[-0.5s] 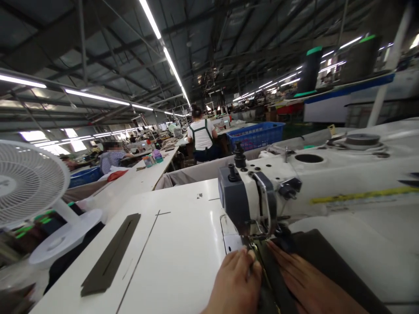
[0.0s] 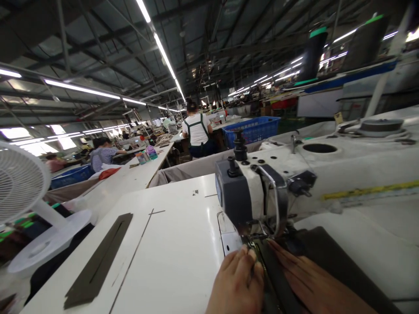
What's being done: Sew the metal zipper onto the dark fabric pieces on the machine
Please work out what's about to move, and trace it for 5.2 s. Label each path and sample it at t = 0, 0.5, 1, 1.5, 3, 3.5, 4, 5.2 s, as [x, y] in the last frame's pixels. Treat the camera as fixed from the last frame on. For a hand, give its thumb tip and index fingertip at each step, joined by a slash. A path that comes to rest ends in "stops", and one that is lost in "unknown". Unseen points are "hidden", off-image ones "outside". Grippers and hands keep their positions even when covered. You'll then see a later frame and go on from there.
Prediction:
dark olive fabric panel with metal zipper: [304, 272] [305, 273] [302, 276] [313, 277] [325, 298] [305, 265] [294, 251] [298, 252]
left hand: [257, 270]/[264, 261] [257, 270]/[261, 259] [260, 270]/[265, 265] [262, 269]/[264, 265] [269, 298]/[272, 292] [257, 264]/[260, 260] [257, 289]/[264, 258] [260, 293]/[272, 278]
right hand: [296, 296]/[264, 257] [293, 294]/[263, 264] [295, 297]/[270, 265] [296, 295]/[266, 265] unknown

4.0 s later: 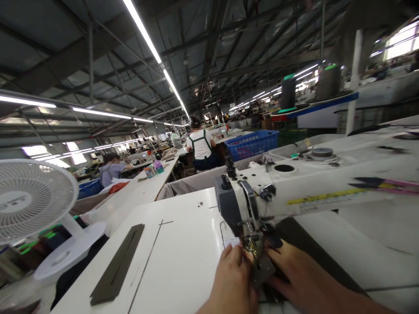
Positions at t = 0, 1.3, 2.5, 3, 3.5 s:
dark olive fabric panel with metal zipper: [285, 253] [289, 254] [291, 255] [284, 238] [281, 238]
left hand: [255, 287]/[260, 259] [257, 289]/[267, 276] [260, 275]/[265, 277] [251, 258]/[254, 259] [253, 261]/[253, 260]

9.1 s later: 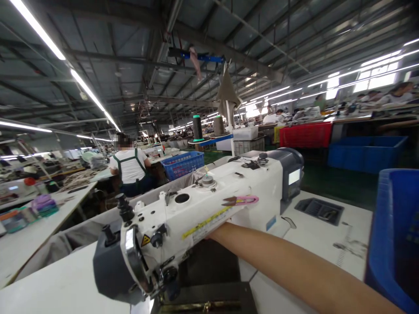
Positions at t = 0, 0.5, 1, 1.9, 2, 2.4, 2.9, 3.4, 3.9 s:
dark olive fabric panel with metal zipper: hidden hidden outside outside outside outside [212, 310] stops

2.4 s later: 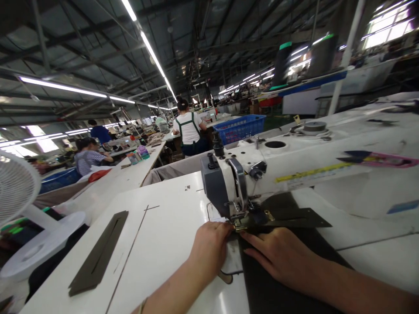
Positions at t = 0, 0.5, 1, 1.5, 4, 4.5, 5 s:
dark olive fabric panel with metal zipper: [278, 260] [288, 242] [283, 243] [281, 243] [291, 245] [290, 285] [283, 269]
left hand: [224, 235]/[234, 231] [236, 237]/[240, 233] [241, 236]/[239, 234] [236, 232]/[237, 234] [247, 242]/[256, 241] outside [251, 278]/[256, 251]
right hand: [250, 249]/[240, 237] [253, 238]/[239, 226] [251, 239]/[239, 228] [250, 237]/[236, 227] unknown

